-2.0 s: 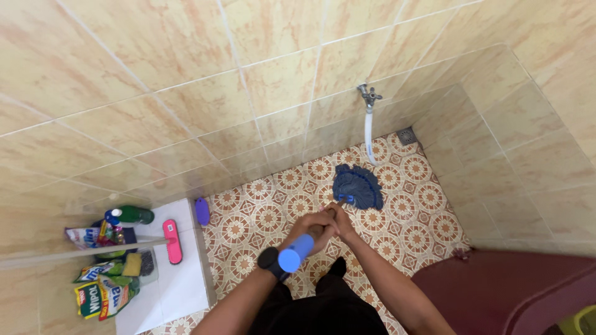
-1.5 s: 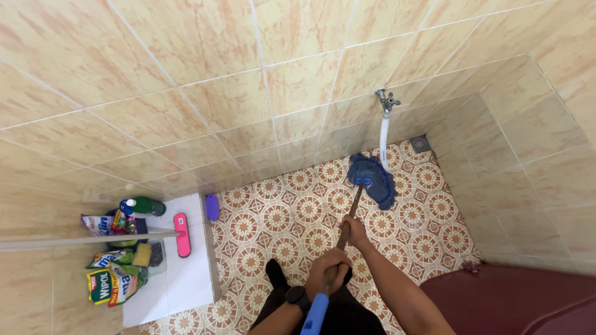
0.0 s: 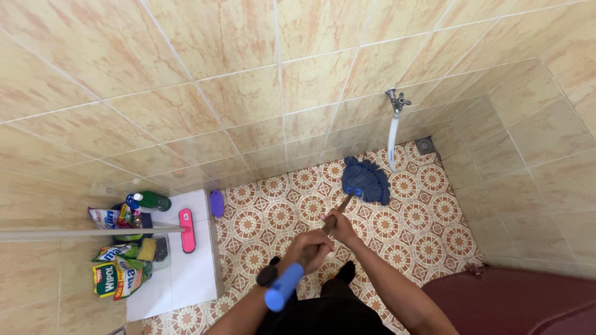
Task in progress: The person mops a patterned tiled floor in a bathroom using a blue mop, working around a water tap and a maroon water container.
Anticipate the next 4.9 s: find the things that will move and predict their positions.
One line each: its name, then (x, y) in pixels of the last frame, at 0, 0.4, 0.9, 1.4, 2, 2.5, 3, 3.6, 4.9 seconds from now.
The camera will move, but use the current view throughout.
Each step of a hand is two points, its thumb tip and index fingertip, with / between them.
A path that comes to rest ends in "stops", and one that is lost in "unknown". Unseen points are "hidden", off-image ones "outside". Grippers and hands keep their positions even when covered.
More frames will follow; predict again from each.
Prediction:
blue mop with wooden handle: (351, 195) (340, 208) (340, 192) (331, 211) (331, 196) (318, 202) (322, 194) (343, 195) (392, 193)
left hand: (330, 247)/(335, 251) (329, 242)/(333, 246) (310, 266)/(316, 270) (307, 246)/(312, 251) (278, 248)/(284, 254) (287, 242)/(292, 245) (286, 242)/(291, 245) (322, 239)/(324, 238) (362, 273)/(368, 273)
right hand: (319, 221)/(325, 220) (315, 222)/(320, 224) (309, 226)/(317, 228) (299, 237)/(303, 224) (289, 222)/(296, 221) (289, 219)/(294, 222) (292, 218)/(296, 218) (318, 218)/(319, 210) (358, 226)/(360, 227)

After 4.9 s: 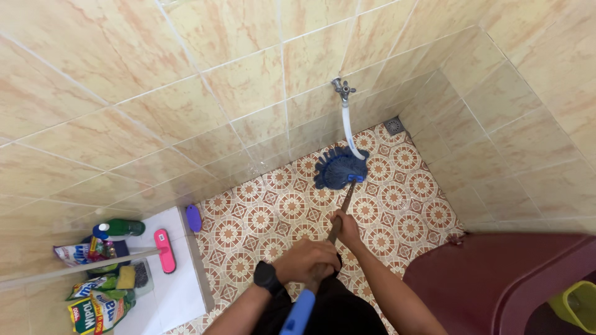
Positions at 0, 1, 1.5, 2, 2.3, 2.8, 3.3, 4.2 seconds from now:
blue mop with wooden handle: (354, 182) (388, 187) (400, 189) (415, 183) (421, 194) (439, 174) (434, 188) (440, 194)
left hand: (328, 271)/(334, 270) (366, 249)/(377, 249) (387, 230)/(394, 231) (400, 237)/(407, 238) (408, 224)/(418, 221) (423, 253)/(433, 248) (427, 217)/(431, 218) (435, 222)/(447, 221)
right hand: (331, 219)/(334, 220) (359, 208)/(359, 208) (367, 202)/(368, 198) (383, 204)/(383, 201) (380, 205)/(387, 198) (404, 202)/(406, 204) (391, 204)/(397, 196) (403, 203)/(402, 202)

